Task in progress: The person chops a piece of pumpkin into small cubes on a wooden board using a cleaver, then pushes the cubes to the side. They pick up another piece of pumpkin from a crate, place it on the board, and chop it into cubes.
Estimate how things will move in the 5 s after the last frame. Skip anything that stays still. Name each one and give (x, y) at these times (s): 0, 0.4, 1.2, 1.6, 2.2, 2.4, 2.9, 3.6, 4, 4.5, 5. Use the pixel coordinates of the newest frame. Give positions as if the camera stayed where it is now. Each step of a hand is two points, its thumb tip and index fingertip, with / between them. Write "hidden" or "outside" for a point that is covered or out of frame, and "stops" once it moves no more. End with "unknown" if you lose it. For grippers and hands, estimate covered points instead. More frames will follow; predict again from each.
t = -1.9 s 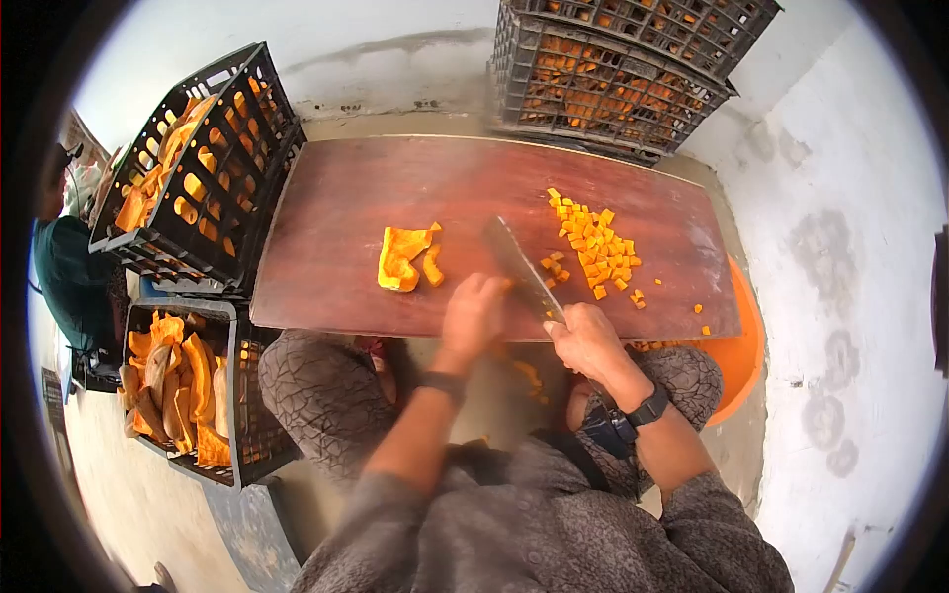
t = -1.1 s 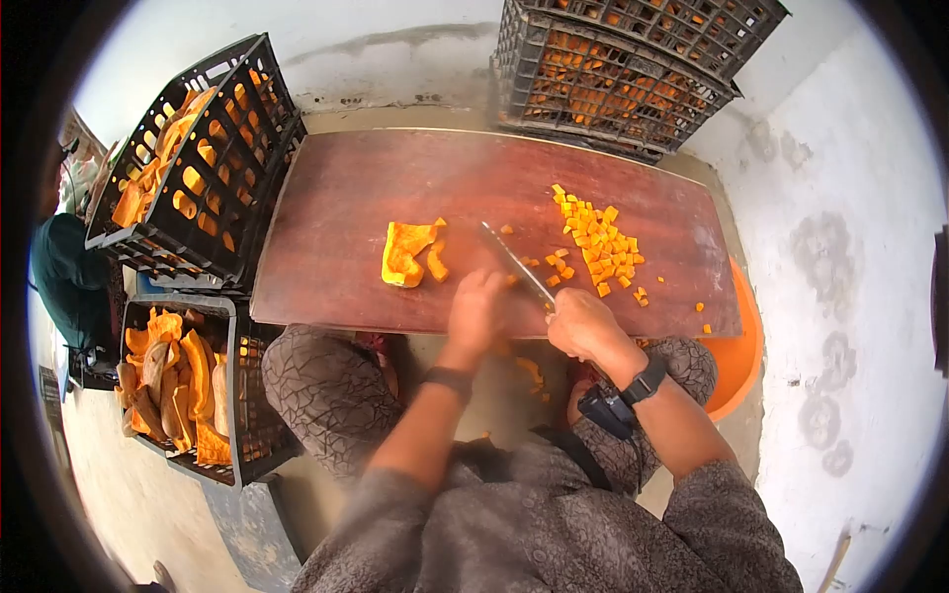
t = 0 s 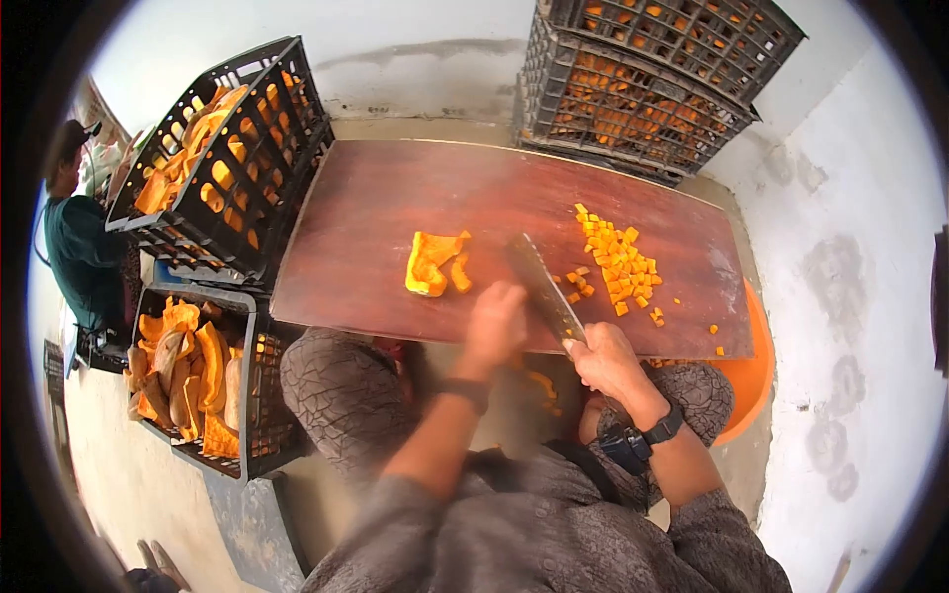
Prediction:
steel cleaver: (547, 291) (543, 291) (529, 275) (576, 270) (560, 288) (565, 287) (554, 285) (550, 284) (546, 288) (539, 281) (552, 275)
curved pumpkin strip: (460, 273) (460, 273) (460, 273) (460, 273) (462, 269) (467, 266) (513, 286) (512, 299) stops
left hand: (514, 308)/(522, 294) (514, 309)/(521, 294) (515, 305)/(523, 297) (507, 295)/(513, 279) (471, 299)/(474, 275) (477, 294)/(476, 280) (512, 311)/(512, 296) (509, 312)/(505, 294) stops
right hand: (568, 340)/(583, 354) (567, 344)/(580, 354) (551, 326)/(565, 340) (581, 319)/(582, 336) (570, 337)/(580, 345) (571, 340)/(575, 350) (563, 340)/(571, 349) (568, 341)/(577, 349) (567, 340)/(582, 346) (560, 335)/(571, 352) (562, 327)/(566, 341)

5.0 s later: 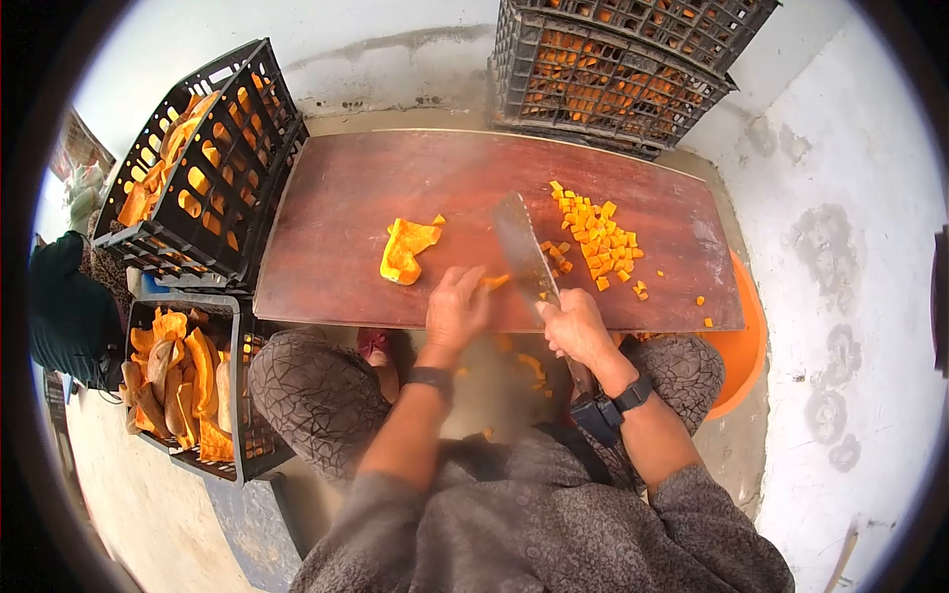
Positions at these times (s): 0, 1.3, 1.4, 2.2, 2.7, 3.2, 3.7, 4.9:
steel cleaver: (526, 252) (500, 257) (498, 247) (510, 266) (501, 262) (519, 248) (505, 271) (484, 249)
right hand: (540, 304)/(545, 319) (530, 303)/(541, 308) (528, 299)/(538, 308) (535, 321)/(552, 327) (533, 317)/(546, 324) (532, 303)/(540, 317) (532, 323)/(546, 336) (516, 303)/(517, 307)

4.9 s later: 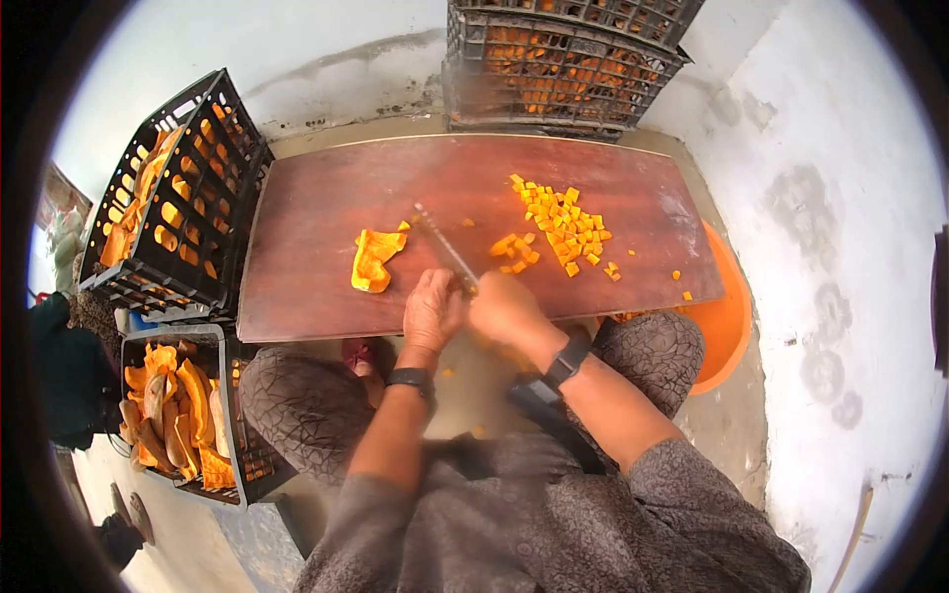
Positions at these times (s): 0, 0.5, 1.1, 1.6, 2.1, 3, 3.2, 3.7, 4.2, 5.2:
steel cleaver: (446, 249) (504, 235) (504, 253) (507, 249) (501, 249) (475, 253) (473, 254) (481, 253) (476, 254) (462, 251)
large pumpkin chunk: (375, 258) (375, 258) (377, 251) (428, 270) (442, 271) (455, 271) stops
left hand: (455, 290)/(452, 282) (445, 279)/(441, 256) (382, 270)/(355, 252) (419, 292)/(408, 262) (441, 300)/(433, 265) (446, 294)/(441, 273) (445, 291)/(441, 271) (444, 285)/(442, 271) stops
right hand: (484, 298)/(486, 302) (516, 281)/(521, 295) (522, 295)/(529, 311) (526, 294)/(540, 304) (521, 296)/(534, 306) (504, 301)/(522, 310) (502, 303)/(519, 310) (507, 304)/(517, 308) (504, 303)/(518, 312) (501, 296)/(521, 305)

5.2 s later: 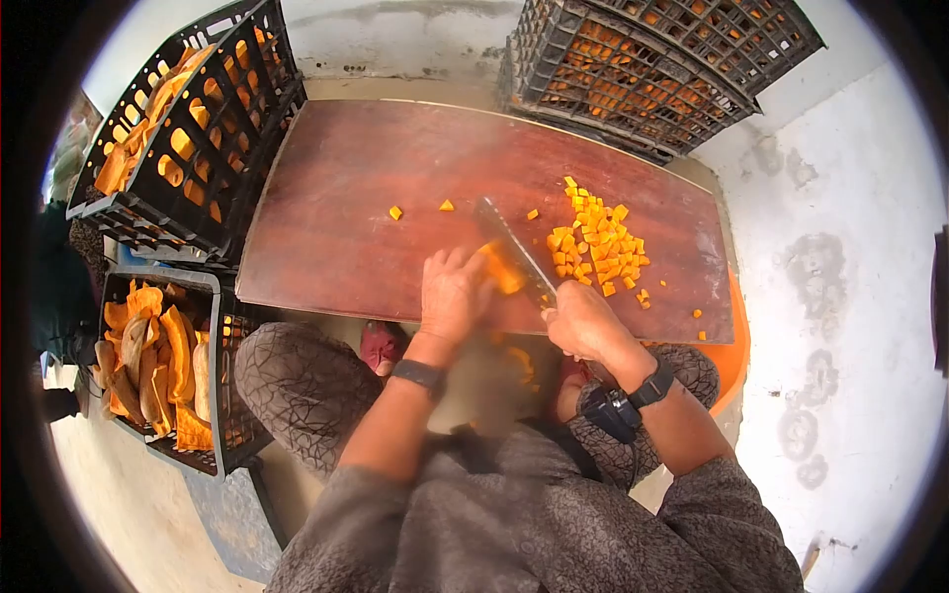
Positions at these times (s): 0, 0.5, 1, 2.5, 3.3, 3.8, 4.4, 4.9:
steel cleaver: (515, 252) (509, 250) (504, 246) (504, 246) (509, 231) (513, 243) (512, 260) (508, 254)
left hand: (488, 281)/(484, 261) (493, 286)/(483, 262) (496, 284)/(484, 261) (490, 282)/(471, 253) stops
right hand: (547, 310)/(563, 321) (538, 311)/(548, 313) (536, 307)/(546, 307) (541, 311)/(543, 315) (530, 298)/(535, 305) (542, 304)/(554, 317) (539, 320)/(558, 323) (549, 318)/(556, 333)

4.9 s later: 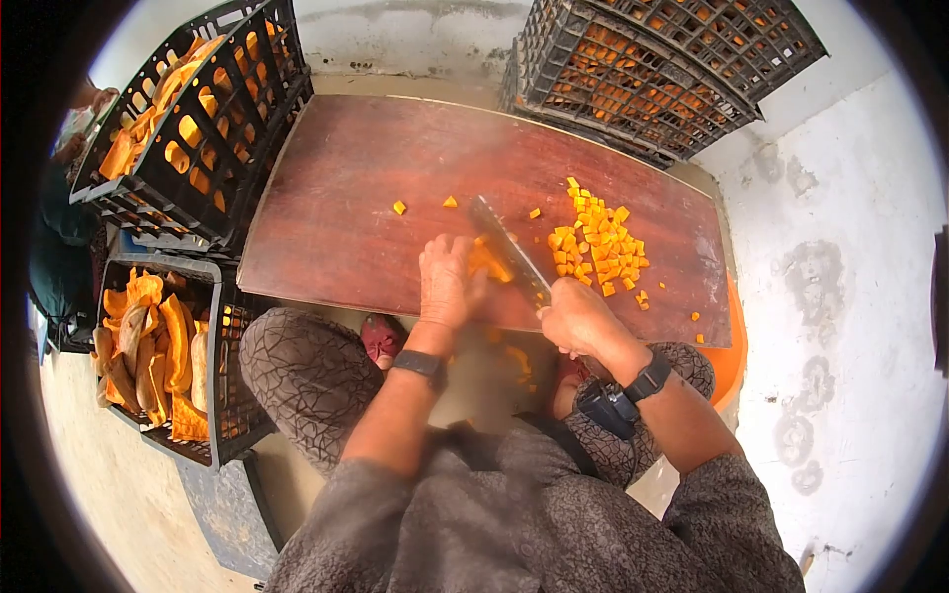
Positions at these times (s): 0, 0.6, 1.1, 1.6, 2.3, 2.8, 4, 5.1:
steel cleaver: (510, 251) (499, 237) (495, 232) (506, 243) (498, 238) (503, 242) (533, 230) (536, 230)
left hand: (479, 271)/(471, 243) (479, 272)/(469, 242) (479, 273)/(467, 245) (479, 273)/(468, 242) (479, 277)/(468, 247) (482, 278)/(475, 250) (481, 297)/(467, 244) (488, 298)/(465, 267)
right hand: (549, 314)/(556, 329) (536, 302)/(544, 310) (538, 301)/(536, 309) (548, 309)/(547, 318) (528, 303)/(535, 317) (538, 311)/(538, 321) (535, 292)/(535, 295) (535, 294)/(538, 298)

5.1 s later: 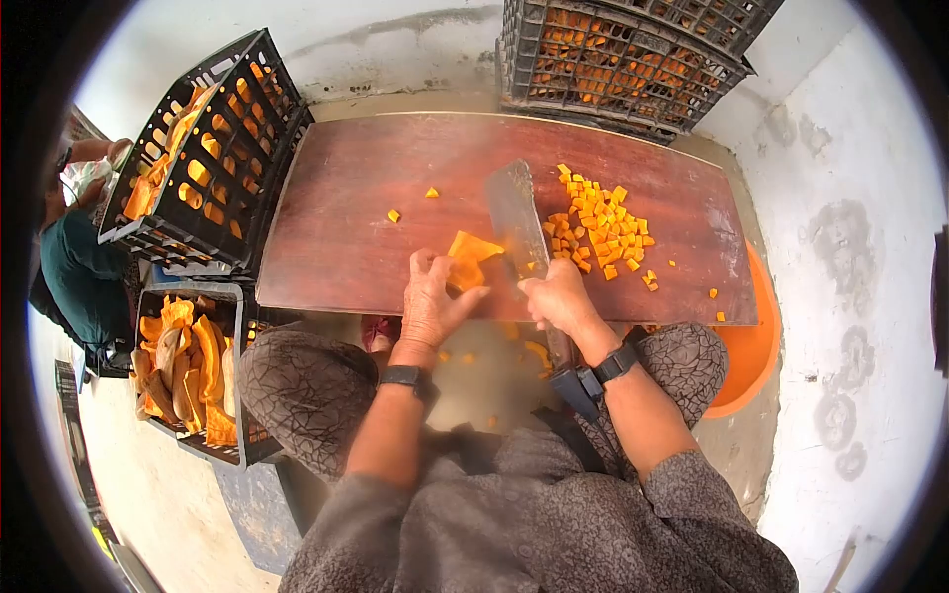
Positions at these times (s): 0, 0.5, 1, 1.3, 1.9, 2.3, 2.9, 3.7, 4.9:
steel cleaver: (517, 219) (515, 222) (499, 230) (500, 240) (504, 249) (503, 248) (494, 239) (464, 220) (470, 210)
left hand: (479, 292)/(453, 264) (469, 285)/(455, 263) (468, 289)/(455, 260) (468, 287)/(455, 258) (466, 287)/(460, 257) (477, 282)/(473, 261) (481, 264)/(481, 254) (485, 266)/(485, 260) (486, 274)/(481, 257)
right hand: (524, 284)/(529, 288) (522, 285)/(525, 293) (524, 292)/(545, 293) (528, 299)/(547, 298) (535, 306)/(555, 306) (536, 304)/(556, 304) (535, 296)/(555, 301) (509, 270)/(515, 271) (504, 268)/(517, 268)

